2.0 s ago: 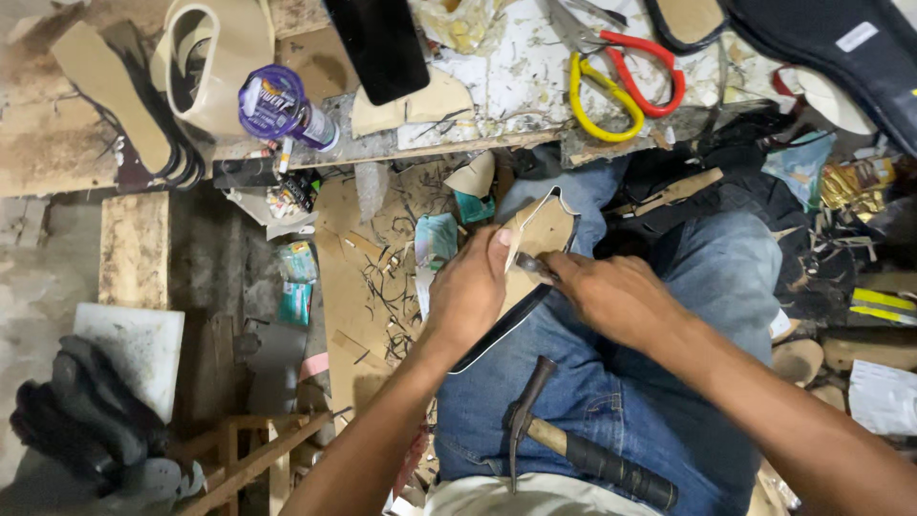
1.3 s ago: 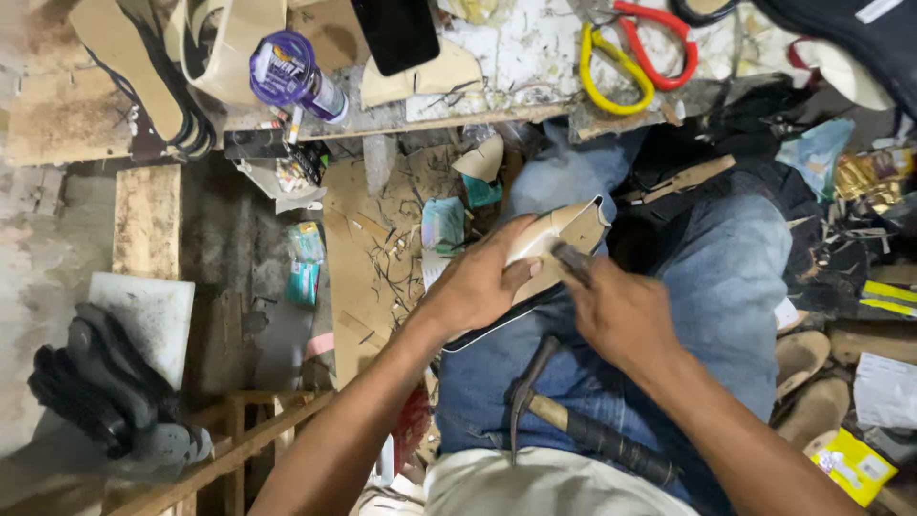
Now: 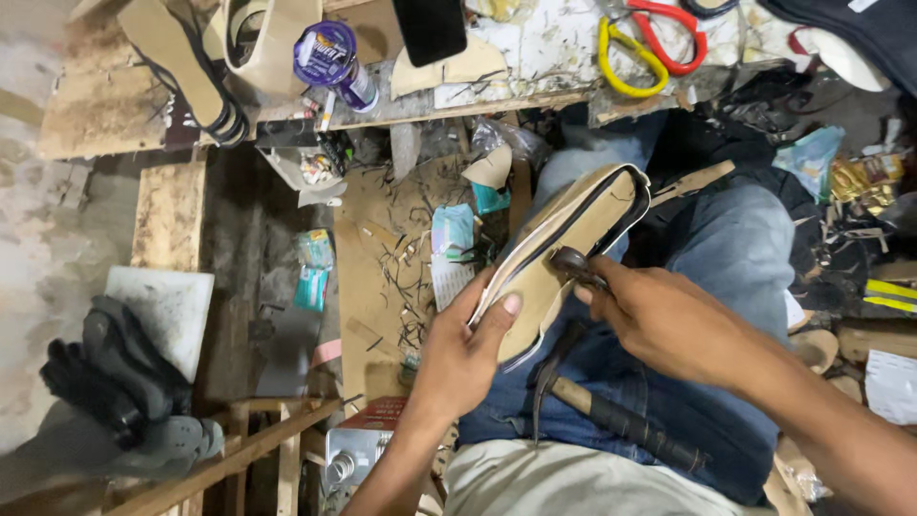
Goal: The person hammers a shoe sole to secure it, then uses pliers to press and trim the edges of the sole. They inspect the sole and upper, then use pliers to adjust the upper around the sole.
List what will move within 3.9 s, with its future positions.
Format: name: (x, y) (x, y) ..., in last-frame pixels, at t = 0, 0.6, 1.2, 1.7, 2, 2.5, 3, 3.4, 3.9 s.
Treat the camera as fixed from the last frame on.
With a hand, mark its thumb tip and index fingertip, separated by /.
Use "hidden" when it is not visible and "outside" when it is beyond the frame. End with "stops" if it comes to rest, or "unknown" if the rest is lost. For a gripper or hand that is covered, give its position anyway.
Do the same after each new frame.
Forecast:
beige shoe on a last: (556, 255) (576, 219) (549, 221) (558, 228) (551, 233) (550, 231) (648, 299) (596, 239) (623, 243)
dark metal pincer pliers: (579, 269) (592, 276) (535, 266) (549, 275) (575, 294) (599, 279) (637, 323) (669, 360) (710, 408)
left hand: (512, 298)/(506, 265) (545, 291)/(536, 244) (514, 274)/(502, 231) (524, 242)/(514, 210) (515, 266)/(501, 214) (518, 253)/(506, 214) (551, 334)/(571, 264) (531, 257)/(548, 228) (569, 261)/(597, 241)
right hand: (578, 295)/(591, 283) (598, 309)/(616, 301) (553, 290)/(563, 278) (586, 306)/(580, 286) (559, 284)/(572, 267) (603, 315)/(625, 301) (798, 306)/(706, 280) (626, 366)/(661, 301) (585, 383)/(687, 307)

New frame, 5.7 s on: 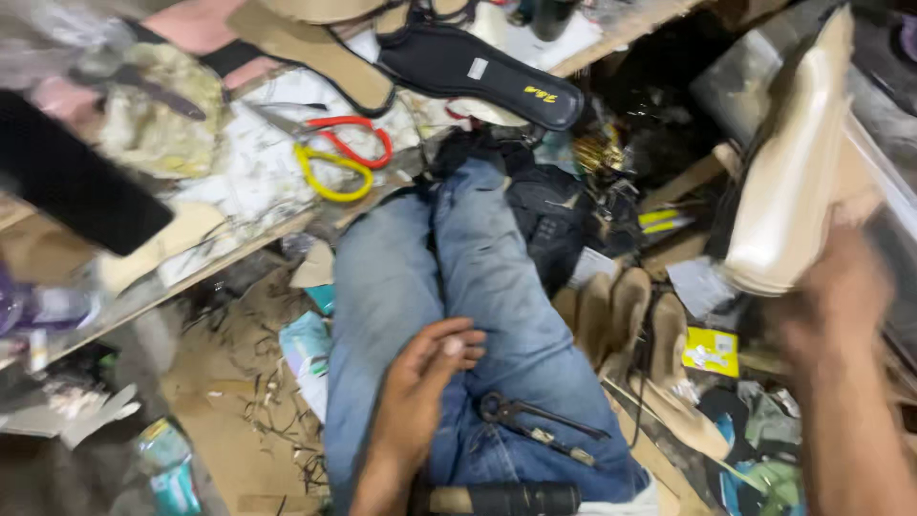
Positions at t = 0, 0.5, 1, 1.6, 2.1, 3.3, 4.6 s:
beige shoe on a last: hidden hidden hidden (451, 298) (467, 297) (491, 310) (494, 306)
dark metal pincer pliers: (530, 423) (530, 423) (530, 423) (506, 411) (568, 389) (466, 199) (506, 265)
left hand: (455, 339)/(469, 321) (427, 334)/(442, 316) (461, 317)/(459, 288) (445, 257)/(414, 215) (421, 248)/(434, 214) (450, 260)/(473, 233) (457, 260)/(479, 241)
right hand: (843, 197)/(806, 175) (892, 68)/(890, 59) unknown

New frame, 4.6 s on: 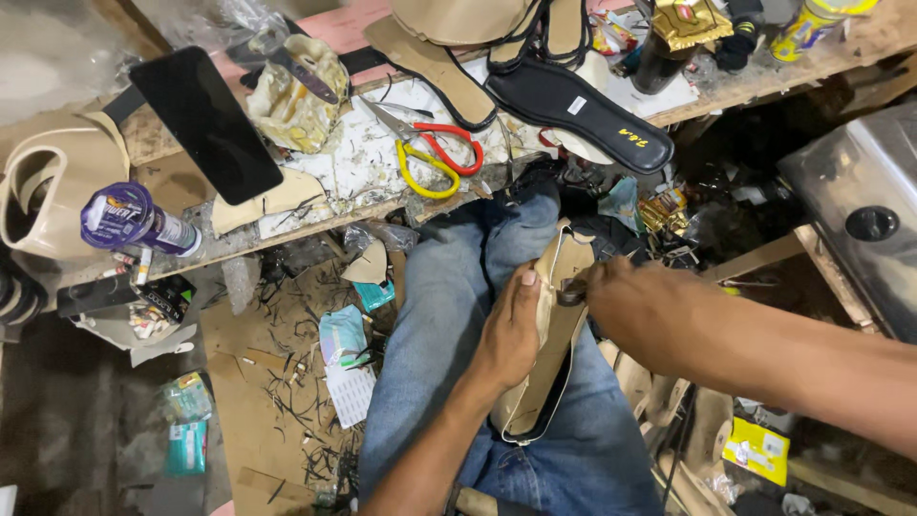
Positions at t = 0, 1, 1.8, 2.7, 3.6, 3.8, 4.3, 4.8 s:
beige shoe on a last: (550, 333) (543, 345) (535, 355) (537, 362) (549, 377) (561, 377) (534, 373) (532, 381)
dark metal pincer pliers: (576, 291) (563, 275) (554, 285) (570, 279) (588, 307) (595, 308) (580, 310) (574, 325)
left hand: (525, 278)/(546, 267) (537, 294)/(525, 281) (530, 302)/(515, 272) (529, 300)/(520, 277) (556, 306)/(551, 285) (558, 313)/(552, 289) (553, 290)/(558, 291) (543, 301)/(555, 283)
right hand: (626, 311)/(615, 284) (598, 306)/(597, 299) (610, 318)/(597, 289) (628, 308)/(618, 288) (639, 339)/(622, 311) (636, 336)/(635, 317) (624, 332)/(613, 303) (607, 351)/(612, 335)

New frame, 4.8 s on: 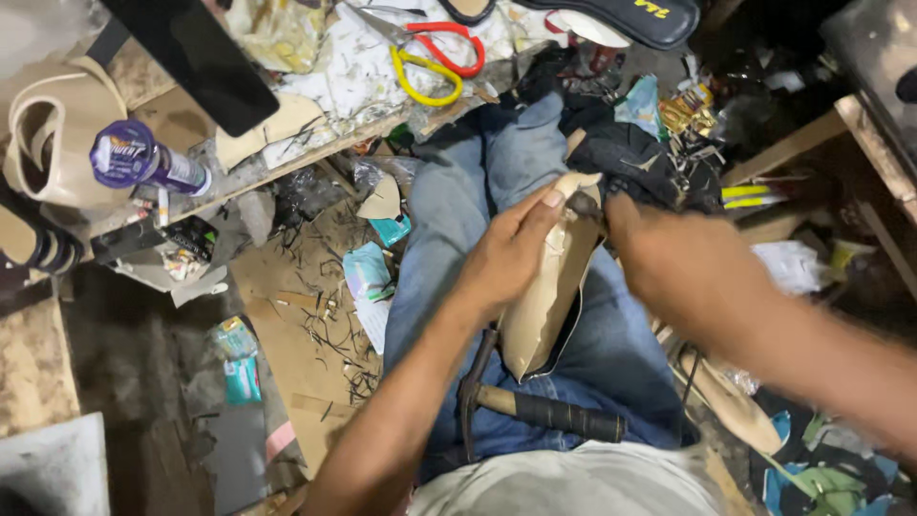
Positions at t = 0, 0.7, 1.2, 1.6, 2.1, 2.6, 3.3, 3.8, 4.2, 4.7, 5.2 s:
beige shoe on a last: (552, 280) (623, 260) (549, 298) (480, 218) (471, 257) (447, 249) (453, 256) (385, 251) (396, 250) (383, 255) (373, 258)
dark metal pincer pliers: (590, 209) (649, 248) (589, 260) (547, 213) (571, 245) (551, 261) (502, 268) (406, 244) (436, 251) (424, 259) (405, 254)
left hand: (558, 197)/(570, 180) (619, 245)/(622, 206) (564, 229)/(579, 219) (448, 185)/(458, 156) (504, 271)/(480, 222) (471, 271)/(446, 212) (464, 285)/(443, 223) (369, 242)/(393, 212) (399, 260)/(390, 205) (381, 256)/(390, 221) (358, 232)/(391, 212)
right hand: (627, 241)/(631, 225) (645, 283)/(665, 303) (597, 288)/(607, 274) (522, 232)/(510, 235) (542, 263)/(531, 255) (520, 286)/(513, 279) (550, 305)/(555, 270) (470, 266)/(443, 230) (497, 295)/(487, 264) (474, 294)/(452, 257) (440, 276)/(430, 246)

